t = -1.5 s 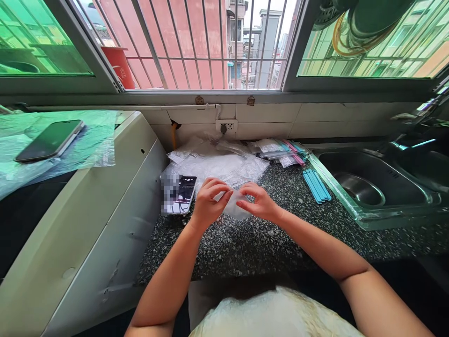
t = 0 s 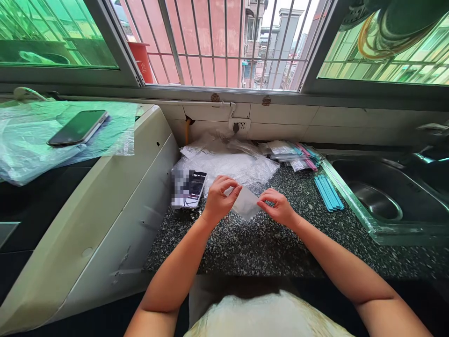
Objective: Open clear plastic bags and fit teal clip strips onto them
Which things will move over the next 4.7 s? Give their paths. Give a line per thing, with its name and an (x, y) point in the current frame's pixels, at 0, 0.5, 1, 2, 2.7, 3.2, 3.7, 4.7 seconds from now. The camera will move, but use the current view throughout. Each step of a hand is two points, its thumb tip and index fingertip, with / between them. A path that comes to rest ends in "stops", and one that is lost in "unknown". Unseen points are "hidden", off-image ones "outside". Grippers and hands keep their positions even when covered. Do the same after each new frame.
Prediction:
small clear plastic bag: (247, 203) (248, 207) (248, 204) (250, 207) (252, 211) (254, 205) (257, 208) (258, 208)
left hand: (241, 185)/(240, 190) (246, 190)/(244, 194) (244, 189)/(244, 185) (245, 191)/(245, 194) (249, 194)/(248, 197) (247, 191)/(245, 196) (252, 196)/(250, 201) (253, 197)/(252, 199)
right hand: (256, 201)/(259, 207) (254, 204)/(255, 207) (256, 202)/(258, 208) (257, 199)/(258, 205) (255, 200)/(258, 207) (260, 197)/(262, 204) (264, 194)/(265, 199) (267, 191)/(269, 197)

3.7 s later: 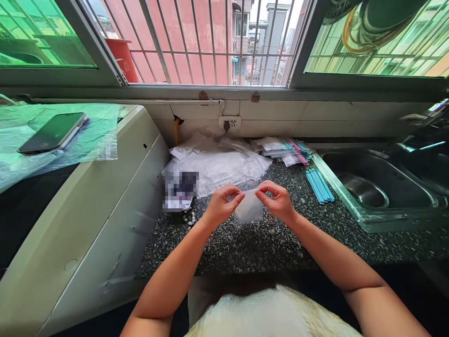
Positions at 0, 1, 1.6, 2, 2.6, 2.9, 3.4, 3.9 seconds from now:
left hand: (244, 194)/(242, 199) (245, 195)/(244, 197) (242, 193)/(242, 198) (249, 198)/(243, 200) (245, 195)/(241, 202) (247, 197)/(242, 204) (254, 201)/(244, 206) (251, 202)/(248, 208)

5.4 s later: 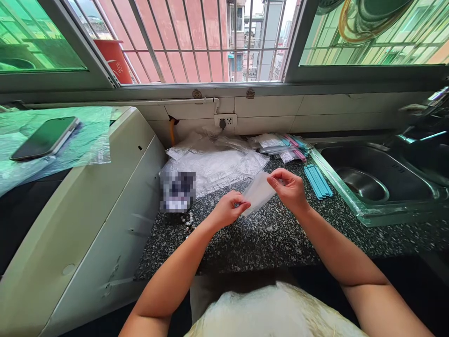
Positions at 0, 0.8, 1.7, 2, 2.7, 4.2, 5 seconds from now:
small clear plastic bag: (257, 193) (258, 191) (251, 198) (250, 199) (246, 205) (249, 208) (235, 200)
left hand: (249, 203)/(247, 212) (251, 207)/(248, 213) (253, 204)/(245, 203) (249, 200)/(244, 207) (249, 200)/(243, 208) (244, 204)/(256, 205) (231, 192)/(237, 192)
right hand: (267, 177)/(269, 181) (269, 177)/(270, 182) (259, 186)/(263, 191) (256, 188)/(260, 194) (252, 191)/(257, 197) (255, 190)/(257, 195) (322, 178)/(321, 180)

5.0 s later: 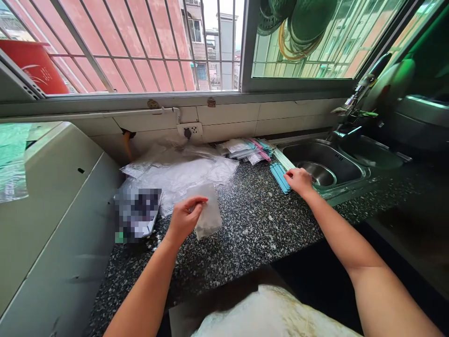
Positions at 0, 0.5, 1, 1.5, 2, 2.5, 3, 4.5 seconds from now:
small clear plastic bag: (206, 211) (206, 210) (209, 212) (211, 214) (211, 219) (204, 219) stops
teal clip strip: (283, 175) (285, 173) (286, 163) (236, 172) (222, 195) (219, 198) (220, 197) (222, 203)
right hand: (285, 175)/(285, 177) (290, 177)/(291, 179) (291, 172)/(294, 173) (243, 177)/(245, 179) (229, 198)/(231, 199) (230, 199)/(230, 197) (231, 198)/(230, 197) (227, 204)/(226, 201)

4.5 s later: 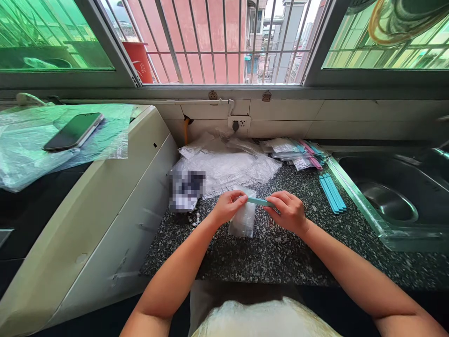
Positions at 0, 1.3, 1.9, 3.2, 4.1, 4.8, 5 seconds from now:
small clear plastic bag: (243, 213) (244, 215) (243, 214) (239, 212) (235, 207) stops
teal clip strip: (260, 202) (260, 203) (260, 202) (263, 198) (273, 193) (281, 191) (282, 191)
left hand: (249, 197)/(247, 204) (247, 191)/(248, 205) (246, 189)/(246, 204) (241, 184)/(243, 200) (233, 179)/(237, 194) stops
right hand: (265, 205)/(266, 202) (267, 206)/(266, 205) (267, 207)/(266, 204) (278, 203)/(279, 200) (287, 197)/(289, 194) (293, 194)/(295, 190) (295, 194)/(296, 190)

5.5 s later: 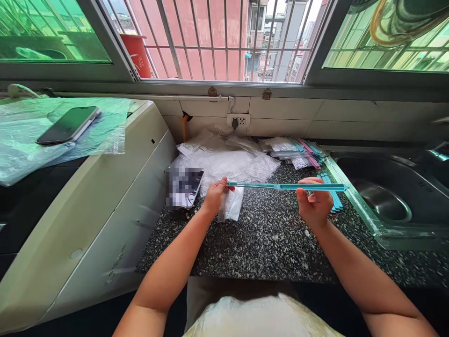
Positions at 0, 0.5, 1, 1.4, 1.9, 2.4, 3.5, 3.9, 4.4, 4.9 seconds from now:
small clear plastic bag: (232, 203) (230, 201) (230, 200) (230, 200) (231, 203) (232, 205) (245, 208) (245, 208) (242, 209) (236, 204)
teal clip strip: (286, 186) (289, 184) (287, 182) (286, 182) (291, 186) (289, 195) (279, 191) (279, 195) stops
left hand: (228, 175)/(233, 190) (226, 173)/(232, 188) (224, 173)/(230, 187) (225, 173)/(230, 187) (229, 174)/(233, 189) (230, 176)/(234, 191) (244, 201)/(249, 201) (245, 200)/(248, 199) (245, 199)/(247, 196) (241, 190)/(223, 164)
right hand: (298, 188)/(297, 185) (300, 186)/(299, 183) (303, 182)/(300, 180) (303, 182)/(300, 181) (287, 189)/(287, 182) (276, 195)/(276, 191) (271, 191)/(271, 190) (270, 195)/(269, 194) stops

